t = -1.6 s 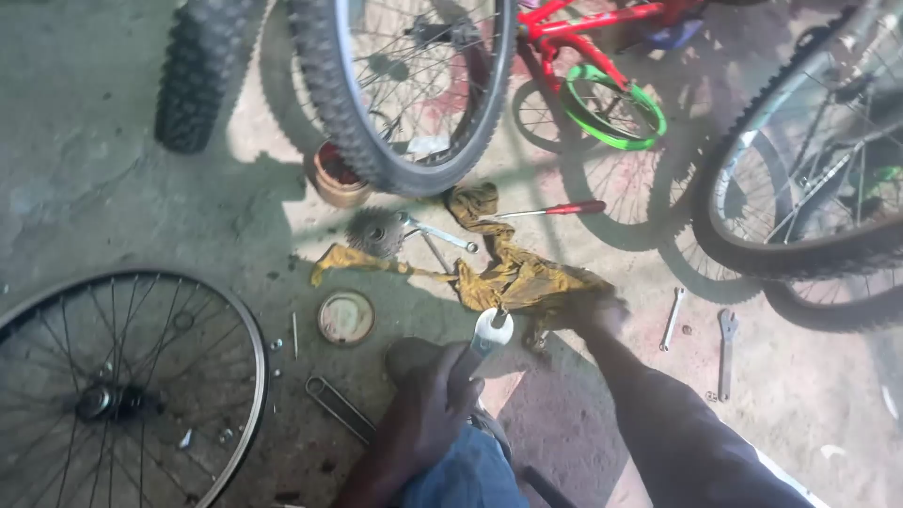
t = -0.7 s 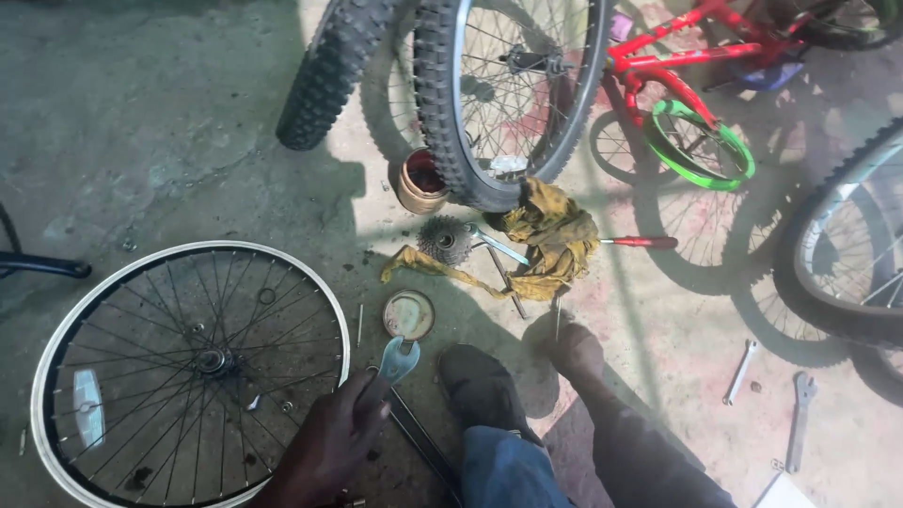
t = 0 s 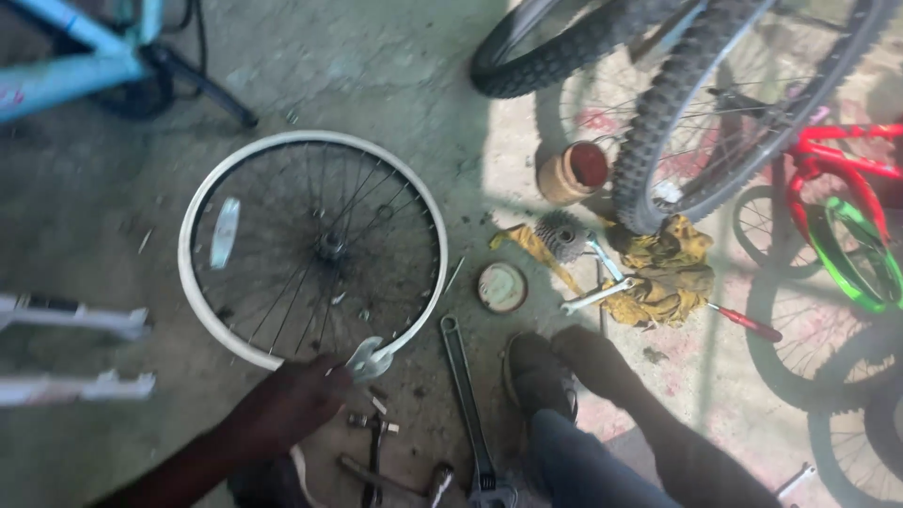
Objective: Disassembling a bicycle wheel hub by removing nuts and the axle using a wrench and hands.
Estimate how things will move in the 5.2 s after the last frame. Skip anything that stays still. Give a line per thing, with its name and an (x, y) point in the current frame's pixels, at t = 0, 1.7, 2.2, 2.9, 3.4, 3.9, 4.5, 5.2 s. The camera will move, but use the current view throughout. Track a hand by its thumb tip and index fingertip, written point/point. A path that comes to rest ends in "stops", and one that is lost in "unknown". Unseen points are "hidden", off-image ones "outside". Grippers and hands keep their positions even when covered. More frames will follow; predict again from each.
flat cone wrench with dark handle: (353, 370) (382, 419) hidden hidden (380, 405) (384, 463) (372, 432) (350, 377)
silver open-end wrench: hidden hidden outside (438, 481) (423, 424) (418, 419) (421, 414) (424, 322)
tireless spoked bicycle wheel: (325, 250) (325, 250) (325, 250) (325, 250) (325, 250) (325, 250) (303, 241) (245, 267)
L-shaped socket wrench: (398, 483) (398, 483) (398, 483) (398, 483) (343, 416) (341, 343) stops
left hand: (338, 397)/(339, 383) (391, 446)/(380, 415) outside outside (381, 422)/(383, 420) (394, 493)/(393, 475) (365, 370)/(360, 370) (319, 392)/(333, 380)

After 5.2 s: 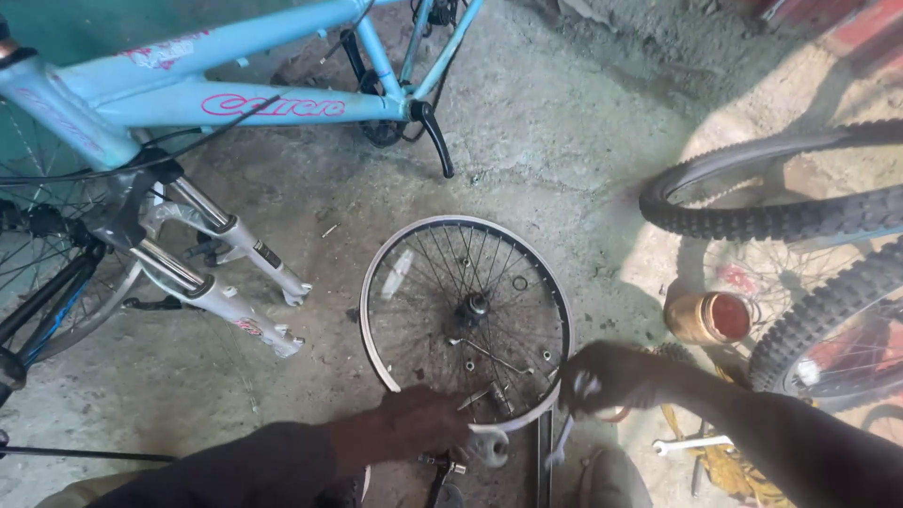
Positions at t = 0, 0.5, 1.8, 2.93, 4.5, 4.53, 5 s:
flat cone wrench with dark handle: (470, 439) (425, 356) (460, 340) (449, 327) (461, 308) stops
silver open-end wrench: (570, 421) (505, 332) (523, 308) (503, 301) (520, 319) (520, 319) (520, 327)
tireless spoked bicycle wheel: (470, 313) (470, 313) (475, 324) (475, 327) stops
left hand: (439, 439)/(454, 434) (407, 366)/(420, 358) (445, 365)/(460, 341) (427, 345)/(450, 329) (451, 296)/(456, 307) (452, 291)/(458, 300) (447, 294)/(467, 309)
right hand: (574, 413)/(568, 410) (485, 327)/(500, 353) (499, 315)/(513, 315) (488, 310)/(497, 310) (497, 321)/(513, 336) stops

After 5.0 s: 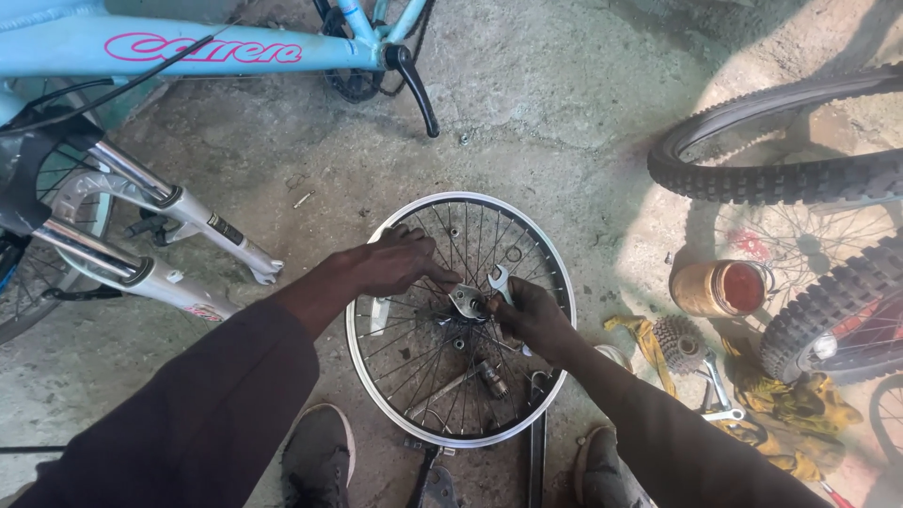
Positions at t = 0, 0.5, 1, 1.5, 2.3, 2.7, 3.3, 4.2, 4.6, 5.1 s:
flat cone wrench with dark handle: (449, 289) (455, 303) (472, 337) (476, 332) (482, 333) (479, 336) (480, 337) (482, 337) (477, 328) (474, 323)
silver open-end wrench: (511, 306) (524, 299) (516, 337) (512, 342) (496, 341) (501, 341) (503, 340) (507, 336) (507, 313) (501, 304)
left hand: (431, 272)/(453, 287) (444, 308)/(443, 303) (466, 356)/(471, 325) (471, 356)/(475, 326) (473, 343)/(483, 358) (478, 356)/(486, 337) (476, 363)/(480, 336) (475, 365)/(479, 335) (471, 354)/(486, 353) (464, 332)/(496, 358)
right hand: (491, 302)/(499, 312) (507, 301)/(506, 313) (521, 331)/(497, 337) (519, 339)/(504, 350) (499, 341)/(487, 348) (502, 335)/(488, 346) (500, 337)/(491, 350) (503, 336)/(493, 349) (504, 311)/(512, 319) (499, 304)/(509, 313)

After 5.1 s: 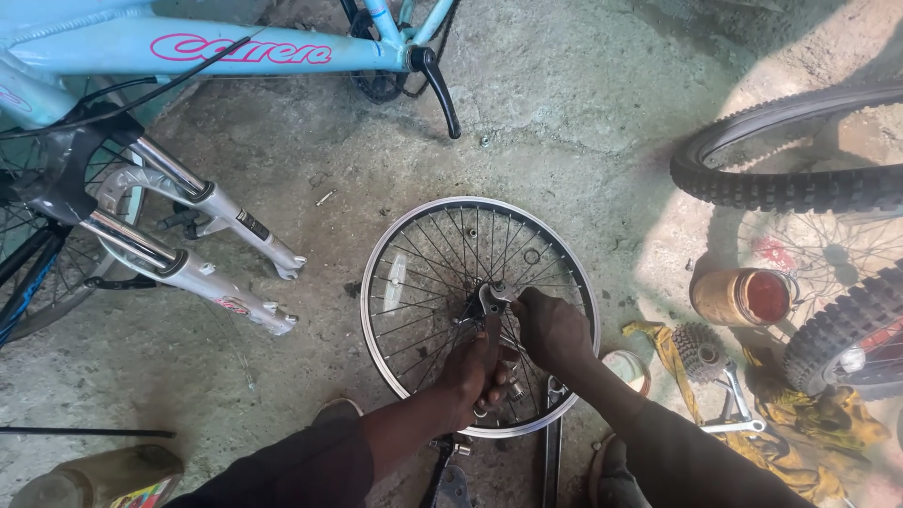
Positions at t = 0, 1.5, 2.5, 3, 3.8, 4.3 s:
flat cone wrench with dark handle: (491, 323) (483, 269) (494, 273) (492, 269) (465, 460) outside
silver open-end wrench: (519, 305) (504, 250) (512, 255) (509, 250) hidden hidden
tireless spoked bicycle wheel: (480, 313) (450, 269) (453, 272) (451, 266) outside outside
left hand: (481, 332)/(512, 359) (478, 277)/(516, 310) (489, 284)/(528, 315) (494, 281)/(530, 315) outside outside
right hand: (517, 305)/(527, 314) (501, 256)/(516, 256) (510, 255)/(519, 256) (513, 254)/(519, 249) (527, 458)/(532, 449) outside

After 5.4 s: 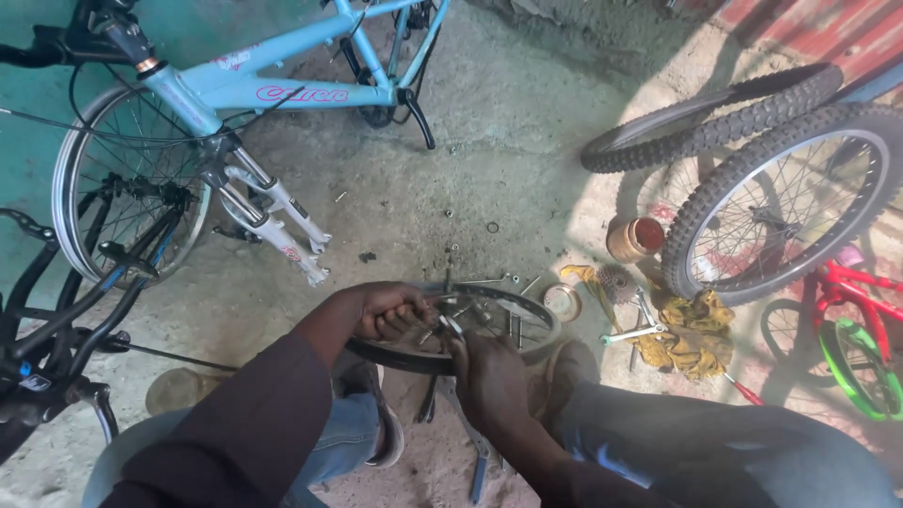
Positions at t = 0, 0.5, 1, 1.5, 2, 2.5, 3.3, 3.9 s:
flat cone wrench with dark handle: (435, 305) (436, 345) (438, 387) (436, 330) (422, 322) (406, 314) (400, 317) (386, 321)
silver open-end wrench: (457, 333) (468, 388) (456, 444) (463, 362) (469, 327) (413, 358) (434, 361) (389, 391)
tireless spoked bicycle wheel: (451, 327) (470, 387) (464, 428) (460, 378) (458, 355) (412, 352) (419, 351) (403, 366)
left hand: (420, 310)/(422, 310) (441, 354)/(418, 358) (410, 390)/(409, 389) (427, 344)/(416, 345) (424, 312)/(411, 309) (398, 305)/(388, 296) (390, 310)/(374, 308) (373, 317)/(362, 317)
right hand: (453, 344)/(460, 353) (465, 391)/(477, 406) (452, 450)/(468, 465) (455, 360)/(471, 384) (458, 328)/(476, 358) (406, 364)/(409, 383) (423, 361)/(429, 359) (383, 394)/(388, 404)

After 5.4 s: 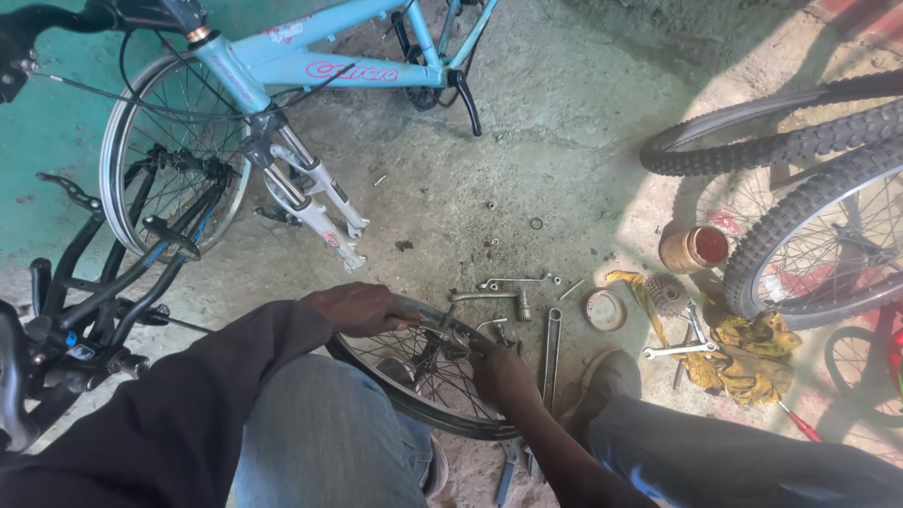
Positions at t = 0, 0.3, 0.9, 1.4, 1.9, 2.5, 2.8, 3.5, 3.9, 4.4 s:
silver open-end wrench: (473, 344) (461, 331) (461, 329) (461, 328) (462, 327) (470, 329) (468, 326) stops
left hand: (404, 326)/(414, 324) (406, 321)/(415, 319) (415, 322)/(416, 323) (415, 323)/(419, 323) (406, 325)/(402, 321) (401, 322)/(382, 328) (405, 326)/(391, 324) (403, 337)/(398, 317) stops
right hand: (478, 357)/(472, 348) (468, 340)/(465, 333) (467, 338)/(467, 335) (467, 333)/(466, 334) (467, 333)/(465, 336) (469, 345)/(472, 359) (468, 344)/(475, 359) (467, 338)/(473, 353) (465, 337)/(478, 357) (457, 341)/(475, 356)

